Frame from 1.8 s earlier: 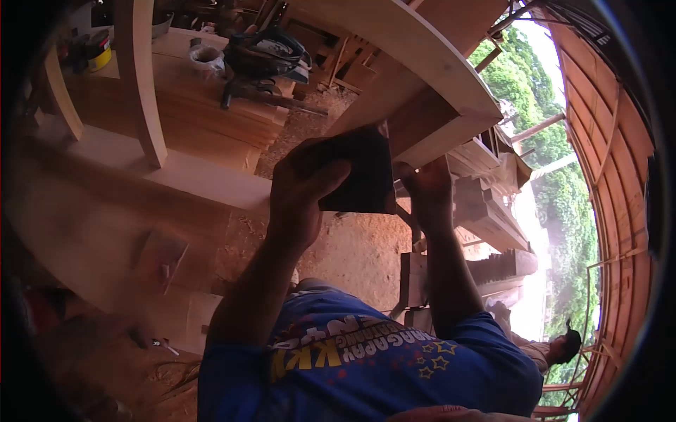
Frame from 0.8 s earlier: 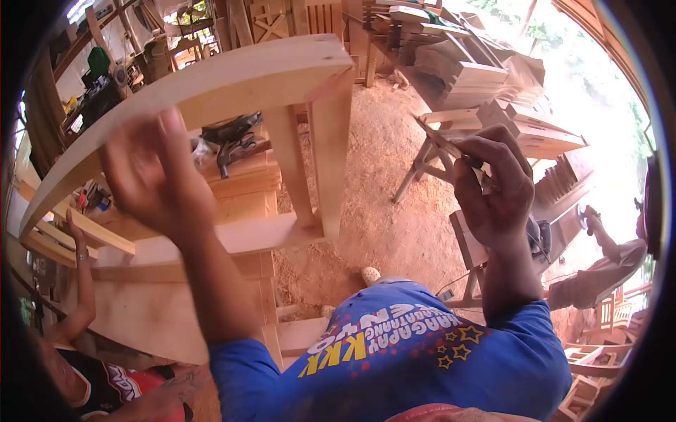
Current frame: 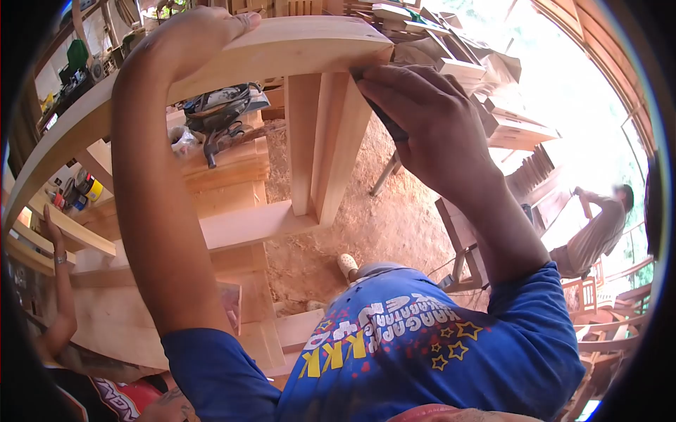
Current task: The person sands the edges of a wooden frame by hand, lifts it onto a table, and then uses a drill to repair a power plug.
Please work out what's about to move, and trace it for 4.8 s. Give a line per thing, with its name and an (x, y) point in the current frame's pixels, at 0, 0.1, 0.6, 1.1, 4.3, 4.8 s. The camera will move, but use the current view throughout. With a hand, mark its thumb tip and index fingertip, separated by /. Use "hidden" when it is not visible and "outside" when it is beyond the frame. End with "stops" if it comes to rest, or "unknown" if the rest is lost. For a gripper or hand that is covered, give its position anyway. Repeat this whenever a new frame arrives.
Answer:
dark flat scraper blade: (384, 114) (383, 116) (390, 67) (386, 100) (323, 229) (331, 231)
right hand: (403, 114)/(371, 83) (393, 118)/(370, 94) (396, 117)/(367, 91) (417, 117)/(384, 93) (331, 234)/(320, 221) unknown

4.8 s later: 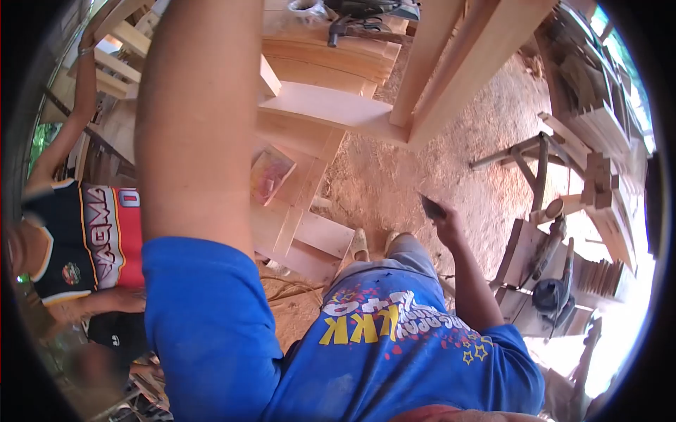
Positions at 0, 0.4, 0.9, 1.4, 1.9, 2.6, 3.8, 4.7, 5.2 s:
dark flat scraper blade: (410, 170) (414, 176) (419, 184) (398, 204) (366, 195) (354, 222) (316, 219) (292, 176) (315, 210)
small pink-stained putty board: (270, 174) (270, 174) (270, 174) (282, 190) (290, 188) (294, 182) (249, 237) (323, 243) (320, 255)

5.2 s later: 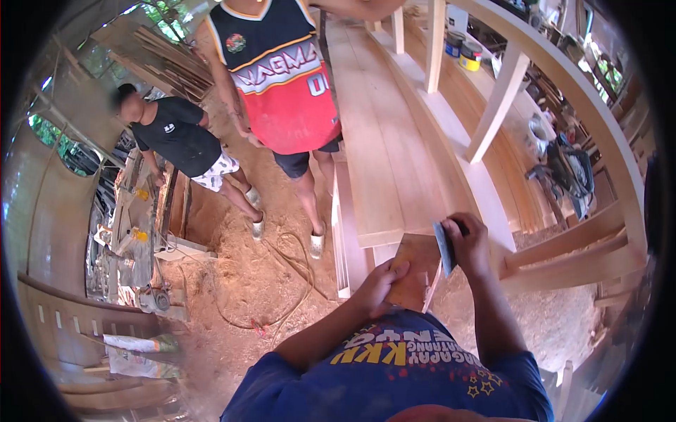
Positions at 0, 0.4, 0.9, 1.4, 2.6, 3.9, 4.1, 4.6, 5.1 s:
dark flat scraper blade: (444, 248) (441, 241) (457, 328) (495, 370) (552, 394) (621, 297) (620, 277) (619, 216) (597, 155)
small pink-stained putty board: (415, 272) (370, 227) (413, 256) (502, 322) (553, 309) (606, 237) (606, 226) (583, 169) (582, 165)
left hand: (403, 260)/(416, 259) (354, 216)/(369, 215) (409, 245)/(412, 246) (485, 318)/(493, 308) (556, 305)/(552, 298) (603, 232)/(598, 233) (602, 221)/(599, 222) (583, 180)/(574, 174) (580, 180)/(572, 171)
right hand: (446, 224)/(451, 218) (428, 223)/(454, 170) (469, 313)/(479, 306) (512, 362)/(519, 361) (554, 395)/(555, 394) (622, 298)/(622, 297) (621, 277)/(621, 274) (620, 216)/(619, 213) (598, 152)/(595, 148)

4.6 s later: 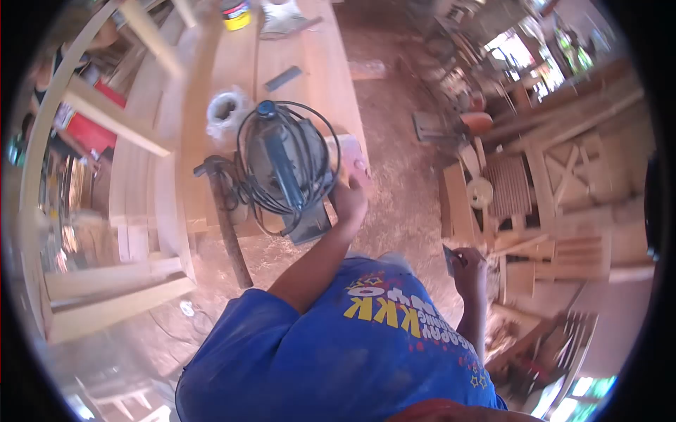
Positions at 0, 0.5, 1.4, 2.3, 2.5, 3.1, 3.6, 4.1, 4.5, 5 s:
dark flat scraper blade: (451, 260) (415, 134) (383, 93) hidden hidden hidden hidden hidden hidden hidden
small pink-stained putty board: (348, 158) (353, 150) (342, 126) (342, 126) (342, 126) hidden hidden hidden hidden hidden
left hand: (351, 176)/(331, 164) (349, 174)/(332, 159) (350, 201)/(346, 199) (348, 306)/(344, 307) (327, 322)/(325, 320) (289, 345)/(285, 341) (233, 353)/(233, 353) (207, 330)/(208, 326) (162, 329)/(163, 327) (156, 328)/(158, 326)
right hand: (454, 260)/(456, 253) (420, 127)/(415, 120) (379, 75)/(379, 74) (323, 41)/(319, 30) (297, 94)/(284, 72) (92, 356)/(69, 345) (43, 282)/(34, 257) unknown

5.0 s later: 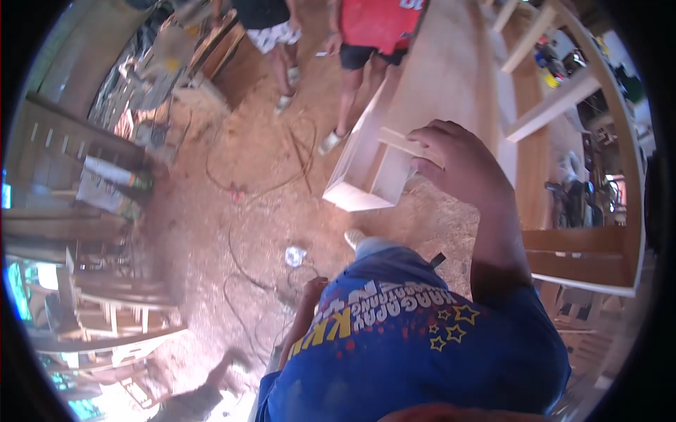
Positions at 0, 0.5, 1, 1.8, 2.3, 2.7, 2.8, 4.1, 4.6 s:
left hand: (326, 284)/(324, 281) (266, 252)/(267, 251) (206, 158)/(207, 158) (242, 86)/(244, 87) (261, 63)/(262, 65) (279, 54)/(282, 55) (296, 56)/(297, 59) (382, 21)/(384, 26) (414, 9)/(416, 12)
right hand: (419, 163)/(416, 140) (339, 117)/(341, 102) (270, 84)/(283, 72) (303, 22)/(314, 18) (297, 35)/(312, 37) (329, 29)/(340, 30) (347, 18)/(358, 20) outside (577, 30)/(589, 45)

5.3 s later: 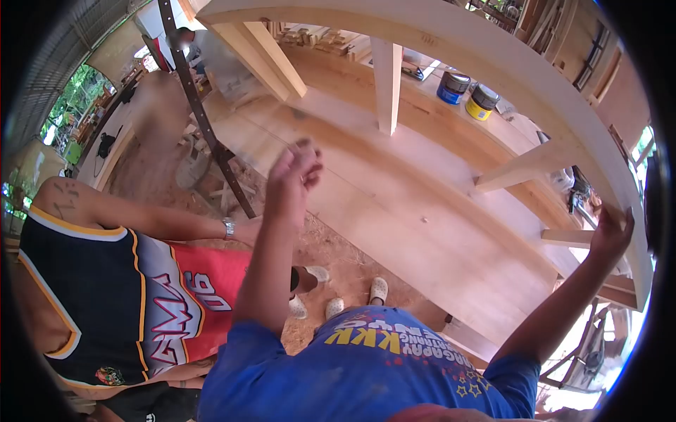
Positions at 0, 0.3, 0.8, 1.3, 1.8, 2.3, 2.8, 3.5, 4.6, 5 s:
long wooden frame with crossbars: (465, 132) (445, 144) (418, 232) (412, 251) (429, 260) (441, 255) (431, 239) (432, 223) (451, 216) (454, 219)
left hand: (308, 153)/(309, 144) (214, 111)/(247, 104) (222, 216)/(243, 201) (244, 259)/(265, 260) (260, 246)/(275, 244) (369, 273)/(378, 248) (376, 284)/(393, 275) (384, 267)/(395, 261) (410, 262)/(408, 257) (408, 253)/(405, 251)
right hand: (623, 212)/(623, 203) (617, 303)/(617, 291) (538, 385)/(537, 366) (483, 380)/(475, 369) (488, 377)/(477, 366) (499, 359)/(490, 350) (512, 362)/(506, 354) (524, 332)/(517, 340) (496, 332)/(491, 333) (489, 326)/(493, 323)

